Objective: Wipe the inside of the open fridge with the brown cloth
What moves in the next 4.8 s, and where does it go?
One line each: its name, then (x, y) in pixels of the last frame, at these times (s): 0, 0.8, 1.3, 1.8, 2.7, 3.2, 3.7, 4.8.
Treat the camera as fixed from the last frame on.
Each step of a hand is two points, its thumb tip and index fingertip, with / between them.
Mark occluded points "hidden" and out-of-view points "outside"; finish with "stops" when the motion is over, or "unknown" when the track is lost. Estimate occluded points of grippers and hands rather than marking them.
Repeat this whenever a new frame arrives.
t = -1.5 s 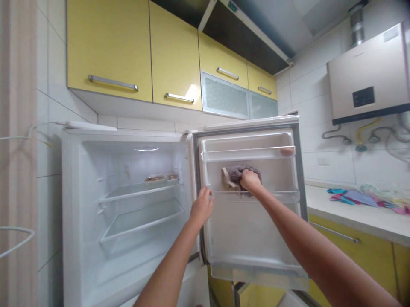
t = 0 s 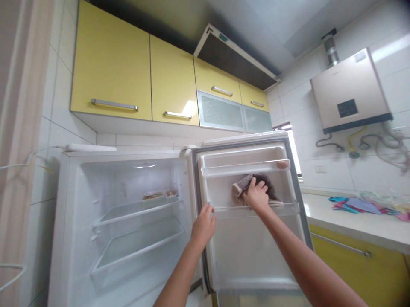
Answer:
brown patterned cloth: (252, 188) (230, 192) (265, 187) (253, 188) (235, 187) (225, 185) (217, 183) (213, 179)
left hand: (214, 215)/(216, 213) (214, 216)/(215, 211) (214, 215)/(216, 211) (214, 215)/(217, 211) (202, 216)/(206, 200) (202, 162)/(207, 162) (209, 162)/(211, 171) (208, 167)/(211, 173)
right hand: (244, 191)/(254, 179) (235, 194)/(227, 187) (265, 190)/(272, 184) (243, 189)/(250, 181) (242, 185)/(238, 181) unknown

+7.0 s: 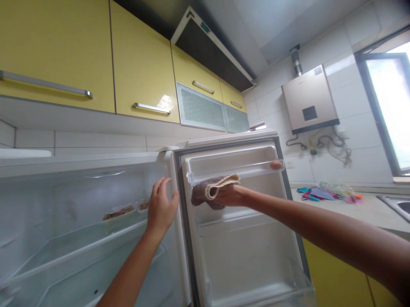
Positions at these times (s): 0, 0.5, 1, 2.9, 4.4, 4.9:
brown patterned cloth: (211, 190) (282, 181) (278, 161) hidden (241, 166) (223, 167)
left hand: (175, 190)/(171, 179) (196, 185)/(195, 172) (199, 184)/(196, 172) (203, 184)/(197, 172) (202, 188)/(196, 173) (202, 188)/(196, 174)
right hand: (214, 195)/(210, 196) (285, 194)/(271, 188) (276, 163)/(277, 157) unknown

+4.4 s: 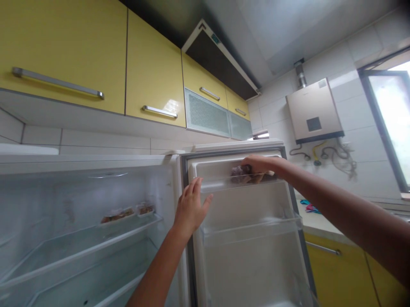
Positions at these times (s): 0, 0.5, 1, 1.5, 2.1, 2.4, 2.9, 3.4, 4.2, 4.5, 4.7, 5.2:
brown patterned cloth: (249, 173) (230, 174) (231, 172) (264, 166) (229, 172) (209, 174) (232, 176) (242, 173) (256, 169) (254, 166) (248, 167) (211, 174)
right hand: (250, 174)/(245, 174) (231, 172)/(223, 168) (229, 165)/(224, 166) (265, 159)/(259, 158) (231, 164)/(225, 162) (209, 177)/(209, 172) (237, 177)/(233, 176) unknown

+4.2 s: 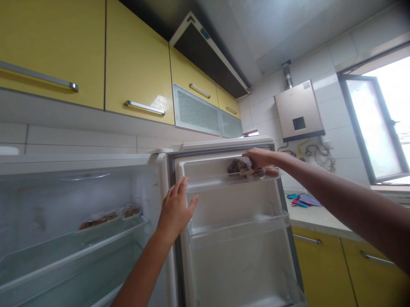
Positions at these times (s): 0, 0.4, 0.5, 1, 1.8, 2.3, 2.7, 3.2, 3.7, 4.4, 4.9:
brown patterned cloth: (244, 167) (242, 164) (236, 165) (199, 174) (156, 188) outside outside outside outside outside outside
left hand: (195, 195)/(188, 178) (195, 195)/(189, 178) (195, 196)/(190, 178) (197, 198)/(190, 178) (172, 228)/(166, 208) outside outside outside outside outside outside
right hand: (252, 169)/(245, 165) (250, 162)/(245, 158) (244, 163)/(239, 159) (204, 168)/(201, 167) (167, 175)/(164, 175) outside unknown

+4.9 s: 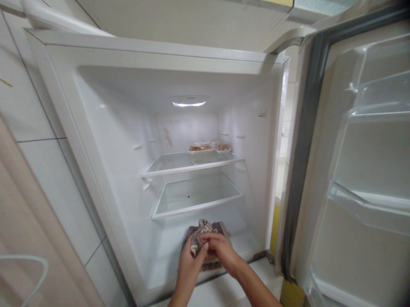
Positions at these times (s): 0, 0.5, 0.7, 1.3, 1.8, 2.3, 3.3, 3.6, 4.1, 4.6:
brown patterned cloth: (205, 241) (204, 248) (203, 245) (207, 248) (226, 242) (229, 258) (205, 229) (207, 252) (205, 241) (206, 247)
left hand: (205, 243)/(199, 231) (194, 239)/(194, 234) (187, 229)/(187, 224) (181, 191)/(181, 191) (188, 218)/(188, 209) (187, 213)/(178, 223) (183, 202)/(189, 200) (183, 282)/(194, 279) (182, 239)/(185, 235) (175, 183)/(173, 179)
right hand: (207, 246)/(200, 241) (211, 239)/(201, 228) (206, 234)/(205, 229) (213, 187)/(222, 183) (221, 192)/(227, 185) (227, 199)/(234, 192) (222, 194)/(216, 190) (234, 272)/(222, 266) (229, 228)/(227, 224) (225, 179)/(226, 175)

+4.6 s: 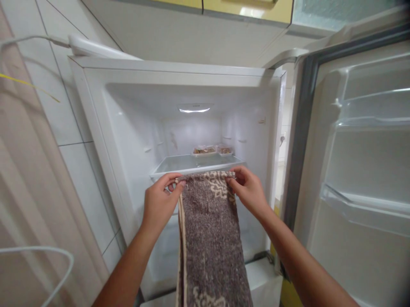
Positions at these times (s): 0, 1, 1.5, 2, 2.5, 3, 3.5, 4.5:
brown patterned cloth: (210, 239) (212, 258) (212, 258) (210, 260) (217, 242) (220, 238) (182, 248) (197, 247)
left hand: (184, 183)/(181, 179) (196, 298)/(207, 292) (197, 291)/(202, 284) unknown
right hand: (228, 180)/(229, 176) (244, 273)/(235, 269) (234, 264)/(236, 257) (218, 269)/(215, 250) (208, 241)/(211, 229) (208, 239)/(211, 228) (166, 255)/(167, 246) (182, 249)/(187, 238)

